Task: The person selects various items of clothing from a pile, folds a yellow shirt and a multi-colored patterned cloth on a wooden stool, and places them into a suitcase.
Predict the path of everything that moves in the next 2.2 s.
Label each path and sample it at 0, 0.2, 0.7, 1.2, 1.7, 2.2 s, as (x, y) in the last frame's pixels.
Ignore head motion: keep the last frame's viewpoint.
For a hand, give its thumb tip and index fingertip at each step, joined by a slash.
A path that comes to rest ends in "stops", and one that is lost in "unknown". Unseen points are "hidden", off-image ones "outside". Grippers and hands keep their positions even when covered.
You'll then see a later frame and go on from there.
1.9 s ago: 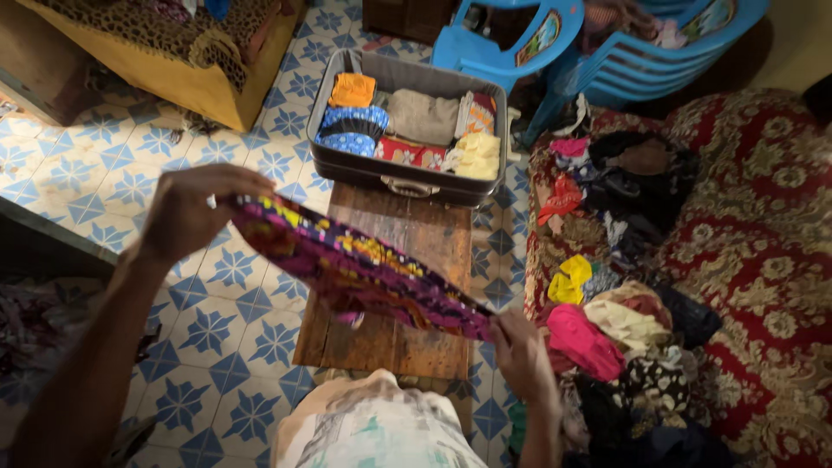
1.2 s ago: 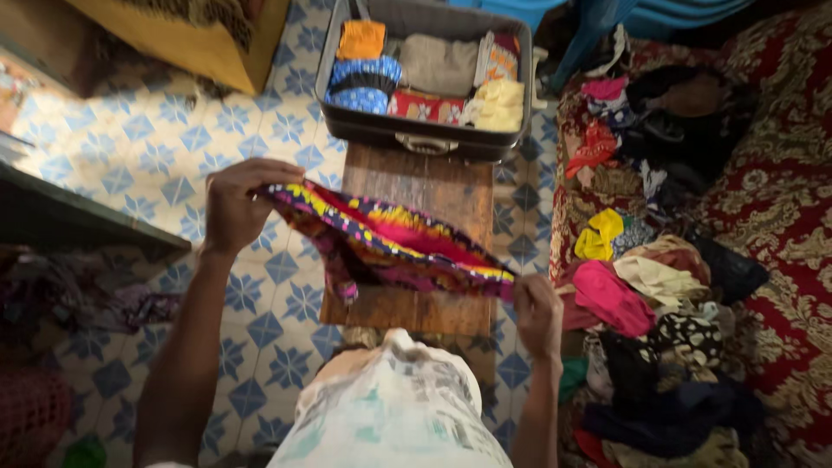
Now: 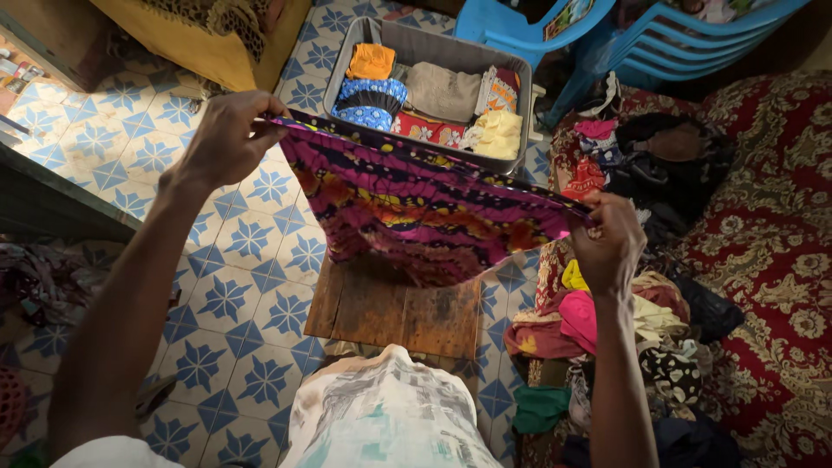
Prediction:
pink, orange and navy patterned cloth: (419, 205) (426, 201) (438, 259) (419, 214) (431, 175) (412, 237)
left hand: (285, 131)/(284, 120) (281, 112)/(281, 108) (251, 204)/(285, 155) (339, 106)/(333, 89) (331, 169)/(342, 163) (333, 308)/(341, 301)
right hand: (571, 209)/(589, 221) (598, 196)/(616, 209) (663, 257)/(655, 233) (586, 150)/(577, 148) (579, 218)/(565, 214) (473, 334)/(471, 327)

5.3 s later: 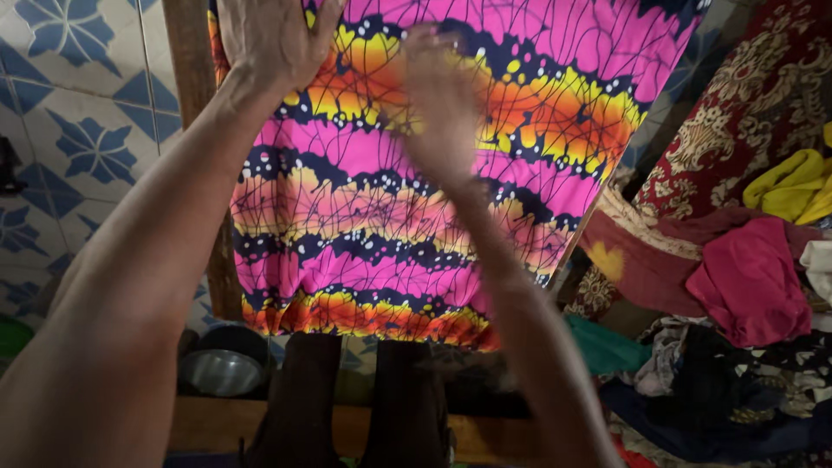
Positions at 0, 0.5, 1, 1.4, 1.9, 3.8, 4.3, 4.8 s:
pink, orange and navy patterned cloth: (410, 156) (415, 197) (393, 218) (404, 217) (403, 235) (401, 242) (406, 188) (419, 175)
right hand: (378, 112)/(409, 44) (356, 228)/(351, 191) (466, 252)/(501, 225) (366, 276)/(384, 235) (492, 311)/(545, 300) (653, 251)/(654, 273) unknown

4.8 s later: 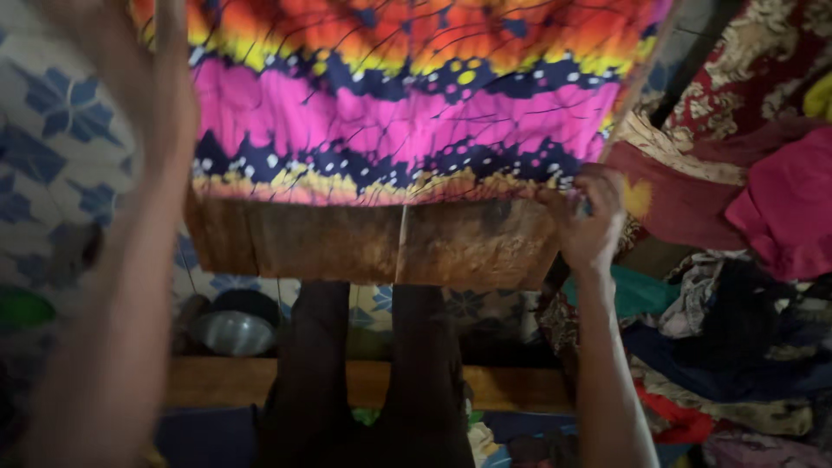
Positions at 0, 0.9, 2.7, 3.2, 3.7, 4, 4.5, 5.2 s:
pink, orange and navy patterned cloth: (410, 78) (405, 96) (412, 84) (399, 89) (395, 94) (385, 89) (359, 86) (386, 89)
left hand: (191, 11)/outside (204, 187)/(164, 171) (452, 33)/outside (402, 29)/outside unknown
right hand: (547, 187)/(575, 179) (556, 227)/(565, 231) unknown

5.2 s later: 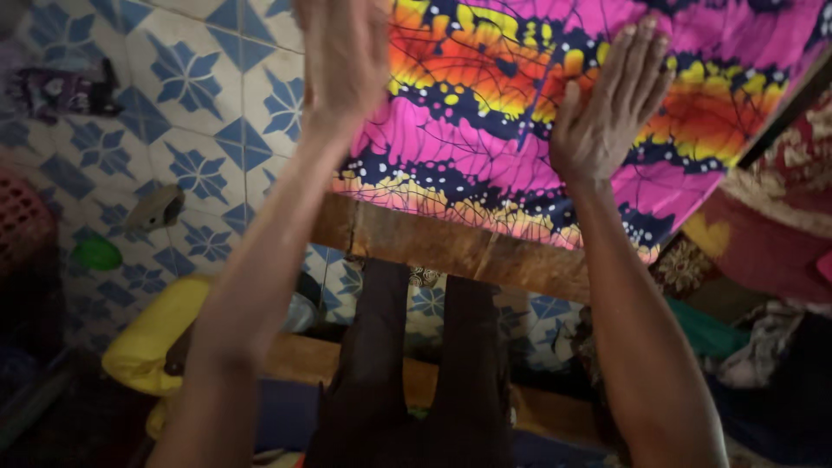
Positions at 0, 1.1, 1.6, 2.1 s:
pink, orange and navy patterned cloth: (539, 94) (526, 130) (508, 147) (519, 136)
left hand: (377, 18)/outside (406, 144)/(382, 84) (518, 173)/(514, 113) (382, 98)/(349, 52)
right hand: (579, 80)/(632, 33) (614, 201)/(670, 180) (542, 149)/(576, 114) (670, 120)/(740, 87)

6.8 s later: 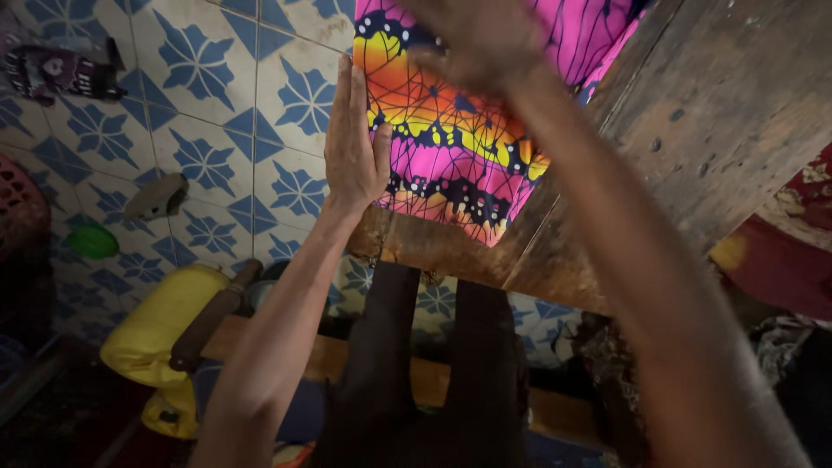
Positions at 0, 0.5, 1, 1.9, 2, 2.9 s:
pink, orange and navy patterned cloth: (462, 97) (456, 91) (471, 97) (503, 216) (516, 225) (516, 132)
left hand: (384, 122)/(355, 74) (381, 119)/(353, 71) (392, 190)/(346, 152) (413, 305)/(395, 254) (413, 304)/(421, 269) (432, 74)/(398, 37)
right hand: (410, 62)/(409, 5) (522, 23)/outside (494, 224)/(509, 231) (555, 360)/(572, 313) (578, 375)/(596, 310) (613, 105)/(637, 98)

